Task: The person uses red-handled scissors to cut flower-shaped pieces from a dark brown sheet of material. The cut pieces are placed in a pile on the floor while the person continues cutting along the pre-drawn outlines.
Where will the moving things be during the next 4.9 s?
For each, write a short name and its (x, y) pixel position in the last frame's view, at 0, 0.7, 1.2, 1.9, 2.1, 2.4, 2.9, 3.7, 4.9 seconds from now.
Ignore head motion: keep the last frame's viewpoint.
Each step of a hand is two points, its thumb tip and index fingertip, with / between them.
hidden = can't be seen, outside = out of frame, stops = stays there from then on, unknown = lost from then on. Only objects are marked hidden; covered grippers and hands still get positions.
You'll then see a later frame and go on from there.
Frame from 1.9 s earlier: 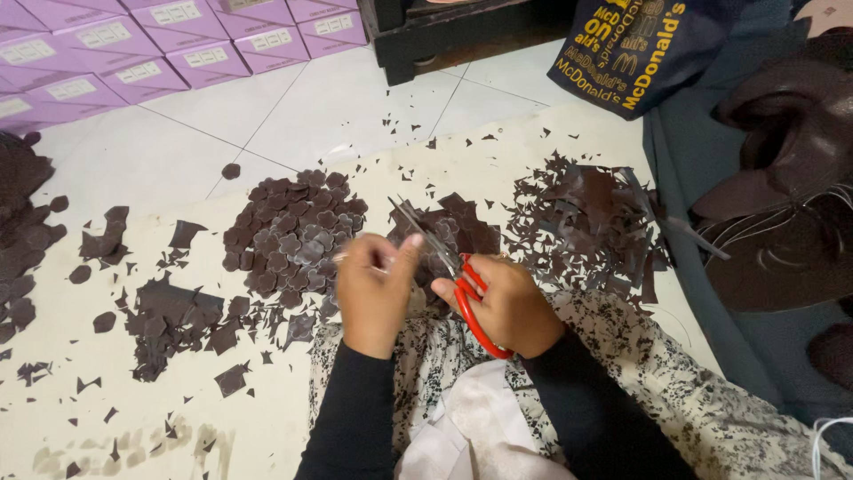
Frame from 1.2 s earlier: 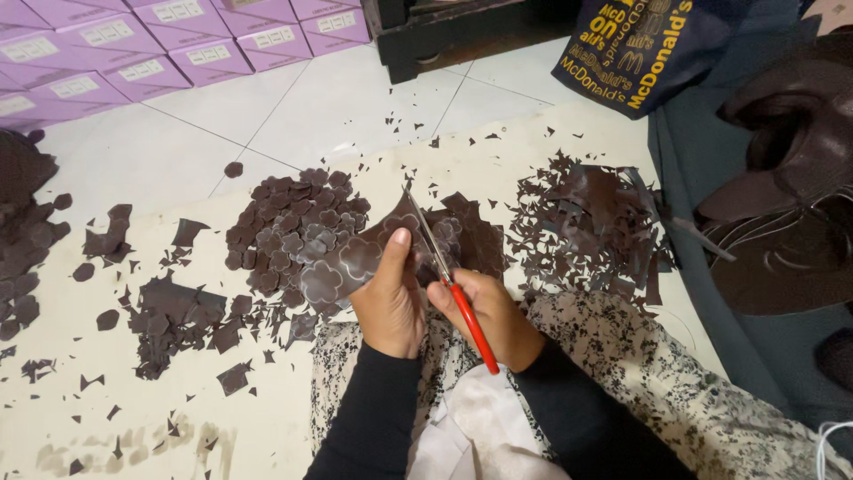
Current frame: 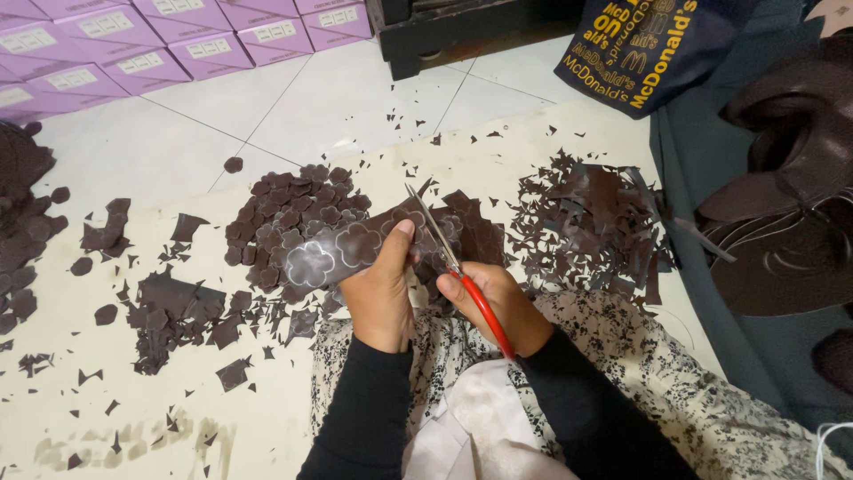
brown strip with flower outlines: (360, 247) (358, 243) (351, 224) (354, 225) (355, 226) (350, 225) (354, 201) (355, 202) (364, 190)
left hand: (404, 226)/(391, 232) (403, 232)/(392, 233) (401, 229)/(400, 225) (402, 231)/(401, 229) (405, 230)/(404, 229) (399, 230)/(400, 229) (396, 230)/(386, 213) (395, 231)/(383, 219) (396, 232)/(379, 220)
right hand: (444, 280)/(445, 297) (446, 280)/(463, 303) (441, 288)/(456, 307) (441, 292)/(449, 306) (441, 287)/(455, 305) (443, 286)/(457, 308) (444, 292)/(451, 305) (443, 291)/(455, 310) (443, 295)/(457, 315)

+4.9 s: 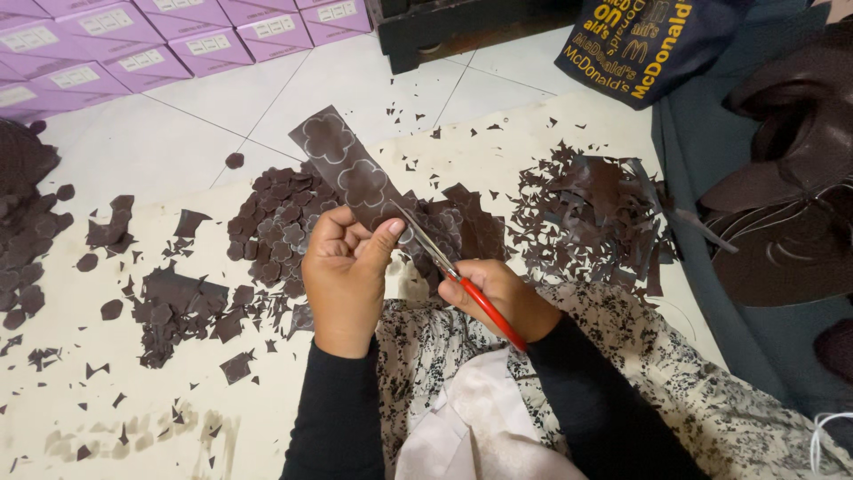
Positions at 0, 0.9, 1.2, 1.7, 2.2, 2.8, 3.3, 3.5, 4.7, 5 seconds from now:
red-handled scissors: (458, 276) (461, 273) (463, 271) (464, 269) (463, 271) (469, 258) (541, 215) (497, 236) (458, 253) (453, 276)
brown strip with flower outlines: (363, 183) (370, 184) (369, 197) (369, 225) (365, 223) (360, 199) (395, 235) (399, 231) (373, 179) (396, 181)
left hand: (394, 225)/(378, 213) (401, 223)/(388, 219) (410, 229)/(397, 216) (418, 228)/(413, 229) (411, 227)/(401, 223) (396, 223)/(394, 211) (412, 245)/(412, 238) (415, 242)/(415, 242) (396, 215)/(398, 202) (397, 231)/(388, 201)
right hand: (442, 287)/(456, 307) (445, 283)/(459, 301) (451, 276)/(451, 295) (450, 272)/(451, 289) (443, 274)/(453, 296) (455, 263)/(462, 287) (503, 222)/(514, 239) (468, 237)/(487, 254) (449, 264)/(437, 270) (445, 293)/(430, 288)

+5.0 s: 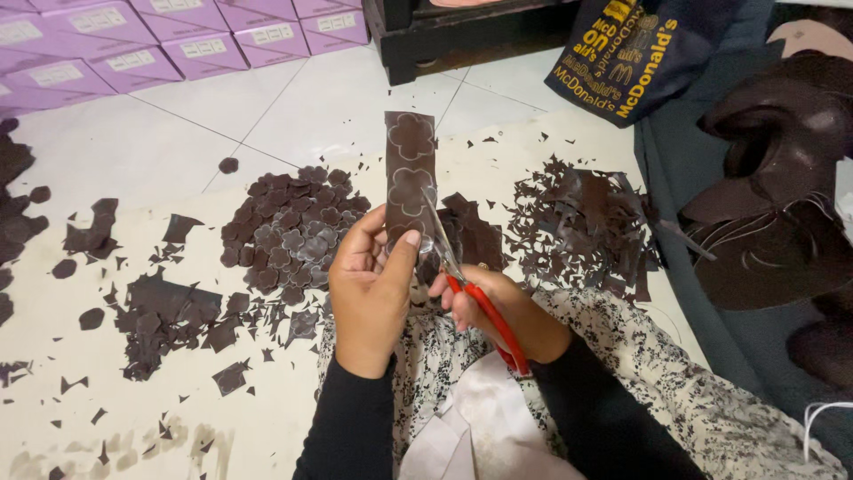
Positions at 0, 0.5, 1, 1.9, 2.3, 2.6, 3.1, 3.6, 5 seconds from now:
red-handled scissors: (462, 281) (474, 286) (489, 298) (492, 294) (491, 289) (487, 287) (488, 288) (489, 290) (482, 296)
brown strip with flower outlines: (411, 187) (412, 182) (428, 184) (440, 185) (447, 182) (447, 175) (456, 186) (450, 188) (451, 198)
left hand: (411, 236)/(402, 207) (419, 235)/(407, 210) (433, 243)/(421, 216) (443, 242)/(431, 218) (440, 237)/(428, 211) (447, 240)/(431, 201) (451, 242)/(433, 204) (446, 241)/(430, 210) (430, 243)/(411, 210)
right hand: (457, 298)/(437, 294) (459, 301)/(451, 301) (470, 307)/(469, 317) (477, 306)/(481, 315) (479, 305)/(486, 316) (471, 297)/(471, 308) (478, 303)/(472, 309) (488, 302)/(469, 308) (459, 313)/(483, 319)

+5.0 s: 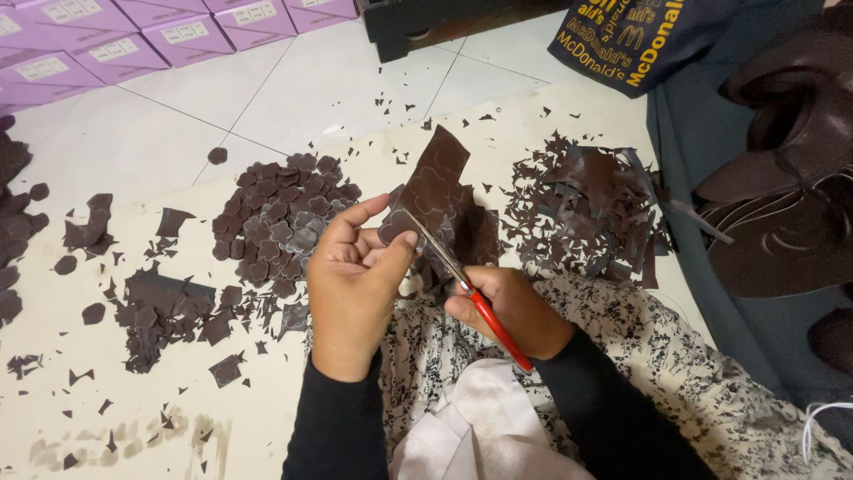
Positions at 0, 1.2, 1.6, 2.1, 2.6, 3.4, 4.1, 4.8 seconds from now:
brown strip with flower outlines: (429, 188) (422, 184) (424, 182) (433, 180) (438, 189) (455, 186) (460, 193) (451, 208)
left hand: (407, 238)/(388, 202) (437, 240)/(426, 246) (423, 239)/(415, 241) (410, 235)/(404, 233) (394, 226)/(387, 228) (418, 226)/(420, 227) (417, 226)/(420, 231) (405, 228)/(410, 233)
right hand: (445, 307)/(471, 312) (458, 286)/(445, 280) (454, 294)/(467, 306) (449, 295)/(466, 310) (442, 298)/(458, 311) (450, 291)/(457, 303) (456, 287)/(465, 304) (453, 299)/(460, 311)

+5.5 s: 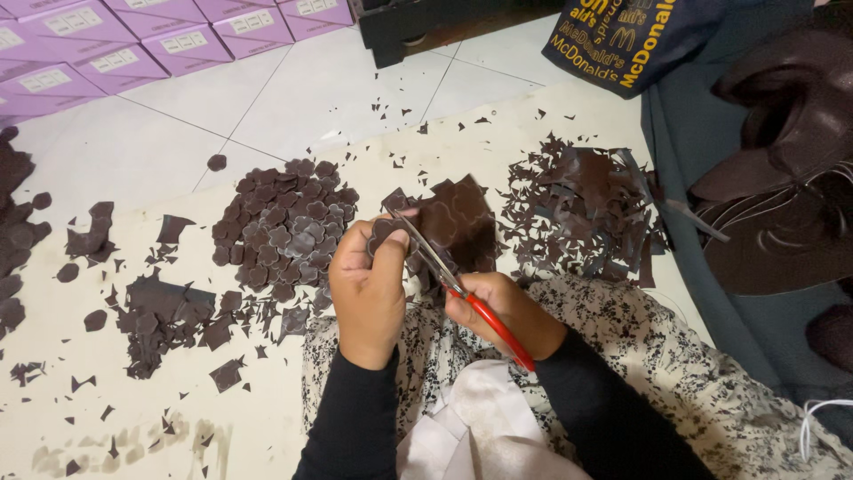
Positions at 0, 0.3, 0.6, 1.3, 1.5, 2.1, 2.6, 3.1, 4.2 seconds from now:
brown strip with flower outlines: (443, 216) (462, 247) (463, 242) (471, 236) (467, 244) (460, 241) (460, 249) (463, 242) (464, 227)
left hand: (397, 235)/(400, 243) (404, 238)/(402, 253) (404, 240)/(404, 252) (413, 235)/(420, 235) (406, 239)/(415, 237) (400, 235)/(412, 235) stops

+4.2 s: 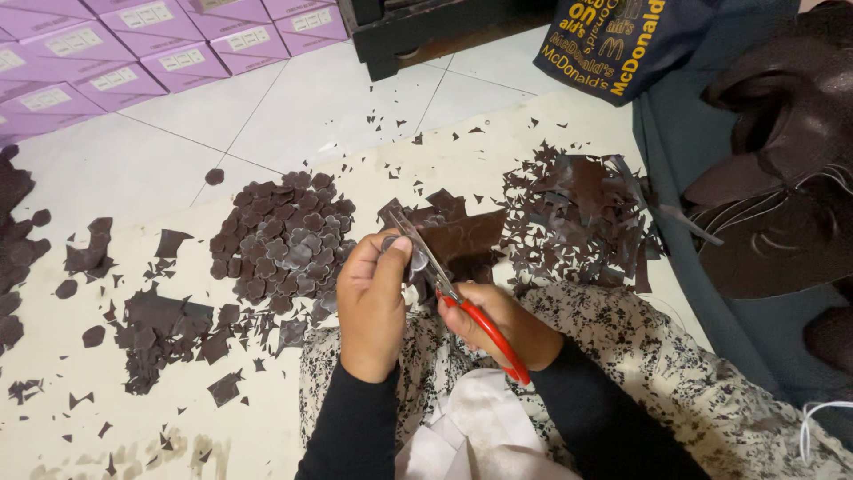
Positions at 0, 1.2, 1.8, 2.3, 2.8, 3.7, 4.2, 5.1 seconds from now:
red-handled scissors: (457, 297) (463, 287) (459, 294) (458, 298) (456, 295) (450, 305) (502, 251) (523, 253)
brown strip with flower outlines: (458, 237) (453, 209) (436, 220) (433, 224) (433, 226) (437, 281) (440, 308) (440, 308)
brown flower cutout: hidden hidden hidden hidden (395, 255) (378, 261) (408, 242) (358, 258)
left hand: (400, 244)/(412, 241) (417, 241)/(429, 243) (401, 244)/(403, 243) (402, 253)/(401, 258) (407, 256)/(405, 253) (378, 267)/(382, 266) (413, 245)/(414, 239) (386, 244)/(352, 236)
right hand: (443, 312)/(453, 328) (451, 291)/(447, 312) (443, 304)/(461, 323) (442, 317)/(455, 324) (444, 309)/(455, 325) (439, 318)/(461, 338) (473, 276)/(482, 287) (490, 221)/(492, 243)

